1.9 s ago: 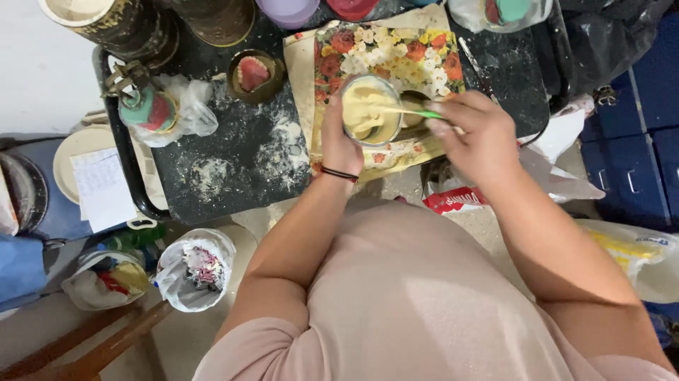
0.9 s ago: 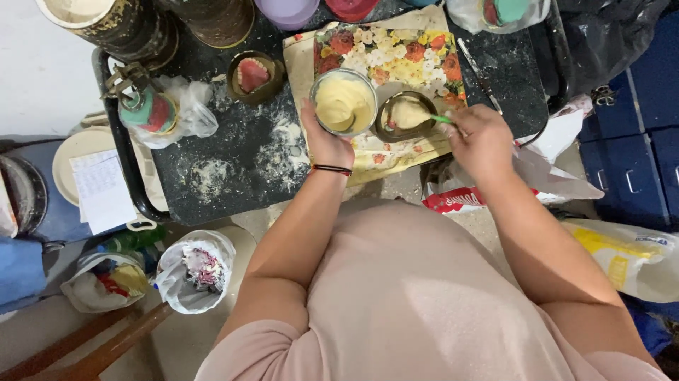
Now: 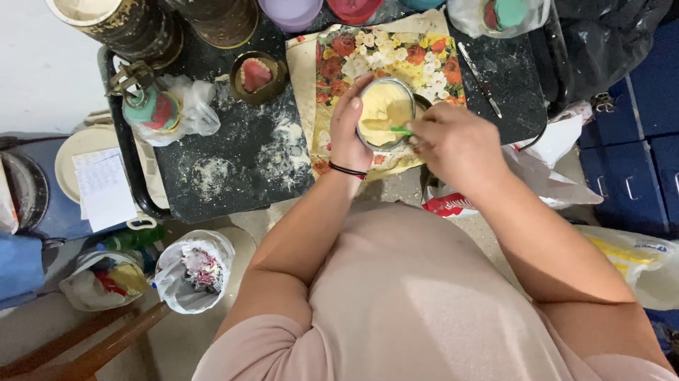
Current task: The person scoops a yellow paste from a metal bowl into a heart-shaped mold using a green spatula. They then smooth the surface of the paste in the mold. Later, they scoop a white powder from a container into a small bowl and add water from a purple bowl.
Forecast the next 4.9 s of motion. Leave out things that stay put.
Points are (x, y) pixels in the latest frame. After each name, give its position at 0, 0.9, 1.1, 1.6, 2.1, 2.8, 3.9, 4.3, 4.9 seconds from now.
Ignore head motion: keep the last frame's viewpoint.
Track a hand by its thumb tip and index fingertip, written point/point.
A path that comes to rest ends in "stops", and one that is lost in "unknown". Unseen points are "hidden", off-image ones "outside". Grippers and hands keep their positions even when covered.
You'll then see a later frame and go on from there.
small metal mixing bowl: (384, 113) (371, 96) (338, 94) (335, 100) (345, 102) (388, 107) (400, 125) (417, 129) (396, 107)
green spatula: (398, 129) (397, 145) (435, 120) (430, 112) (430, 117) (411, 111) (418, 86) (422, 100) (417, 116)
left hand: (358, 99)/(371, 77) (337, 91)/(349, 64) (292, 97)/(310, 69) (287, 95)/(311, 71) (293, 92)/(323, 67) (359, 86)/(379, 77) (399, 113)/(393, 84) (387, 108)/(403, 97) (376, 104)/(381, 46)
right hand: (421, 140)/(410, 127) (405, 147)/(390, 153) (440, 121)/(433, 138) (450, 120)/(443, 112) (451, 125)/(442, 118) (430, 121)/(423, 111) (456, 82)/(428, 58) (443, 89)/(441, 90) (457, 129)/(435, 108)

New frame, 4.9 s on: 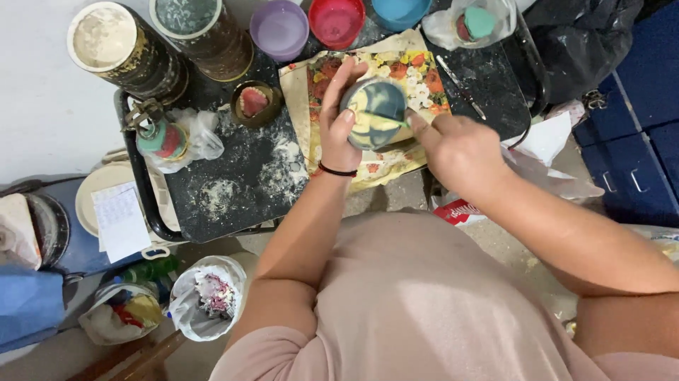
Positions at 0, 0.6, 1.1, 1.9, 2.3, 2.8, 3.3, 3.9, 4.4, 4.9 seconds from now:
small metal mixing bowl: (373, 113) (376, 113) (367, 111) (366, 104) (361, 109) (317, 111) (363, 117) (351, 117) (328, 112) (337, 130)
green spatula: (397, 122) (386, 135) (370, 137) (395, 84) (374, 144) (416, 119) (384, 115) (384, 148) (420, 116) (361, 133)
left hand: (354, 112)/(354, 63) (348, 105)/(363, 76) (348, 104)/(351, 78) (351, 98)/(352, 73) (337, 106)/(349, 78) (280, 105)/(291, 89) (333, 99)/(355, 94) (352, 115)/(339, 88) (299, 108)/(296, 90) (309, 120)/(321, 109)
right hand: (435, 130)/(412, 113) (406, 156)/(405, 142) (402, 155)/(388, 137) (440, 93)/(411, 97) (381, 158)/(368, 144) (429, 128)/(422, 114) (412, 123)/(394, 111) (393, 160)/(390, 149) (430, 133)/(420, 121) (392, 139)/(377, 131)

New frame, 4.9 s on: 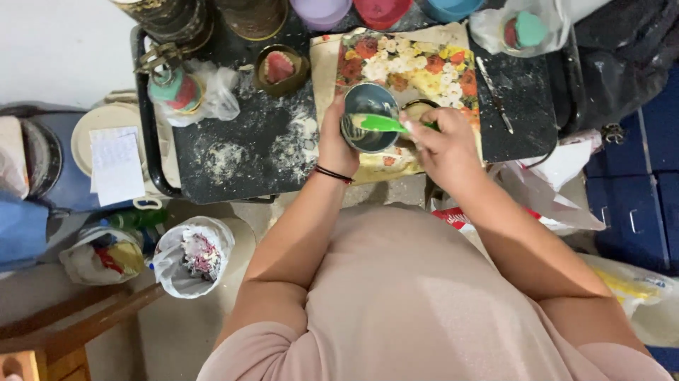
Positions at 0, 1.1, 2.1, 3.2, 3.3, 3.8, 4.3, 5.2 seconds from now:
small metal mixing bowl: (369, 117) (256, 121) (264, 119) stops
green spatula: (392, 125) (298, 104) (260, 118) stops
rounded brass mold: (420, 111) (420, 111) (420, 111) (431, 115) (432, 116) stops
left hand: (341, 101)/(356, 92) (235, 125)/(242, 118) (373, 146)/(370, 134) (405, 112)/(393, 115) (406, 112)/(394, 113) (415, 109)/(397, 111) (418, 112)/(399, 112) (412, 115)/(398, 112)
right hand: (421, 137)/(408, 126) (303, 112)/(300, 114) (461, 121)/(459, 115) (463, 118)/(458, 116) (466, 117)/(458, 115) (465, 123)/(462, 119) stops

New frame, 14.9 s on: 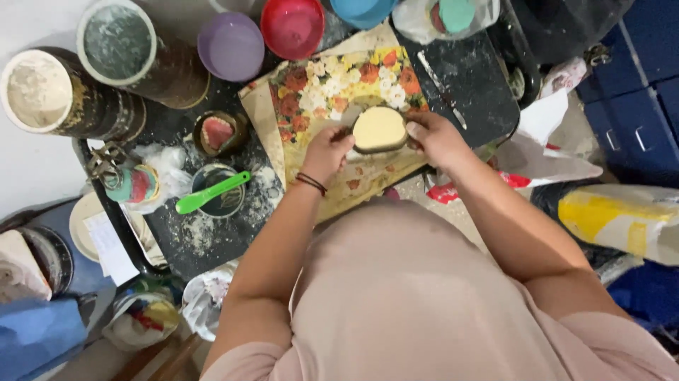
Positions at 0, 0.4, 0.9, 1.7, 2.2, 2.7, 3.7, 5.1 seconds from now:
rounded brass mold: (379, 130) (380, 132) (379, 130) (378, 131) (379, 131) (378, 132) (378, 132) (356, 152)
left hand: (352, 138)/(345, 135) (351, 139)/(344, 134) (352, 138)/(345, 133) (352, 138)/(345, 135) (352, 139)/(343, 136) (351, 138)/(342, 135) (353, 139)/(344, 135) (250, 197)/(201, 166)
right hand: (410, 126)/(407, 120) (414, 128)/(411, 122) (412, 126)/(411, 119) (413, 126)/(411, 121) (411, 126)/(410, 118) (411, 127)/(410, 121) (408, 129)/(405, 124) (273, 190)/(240, 204)

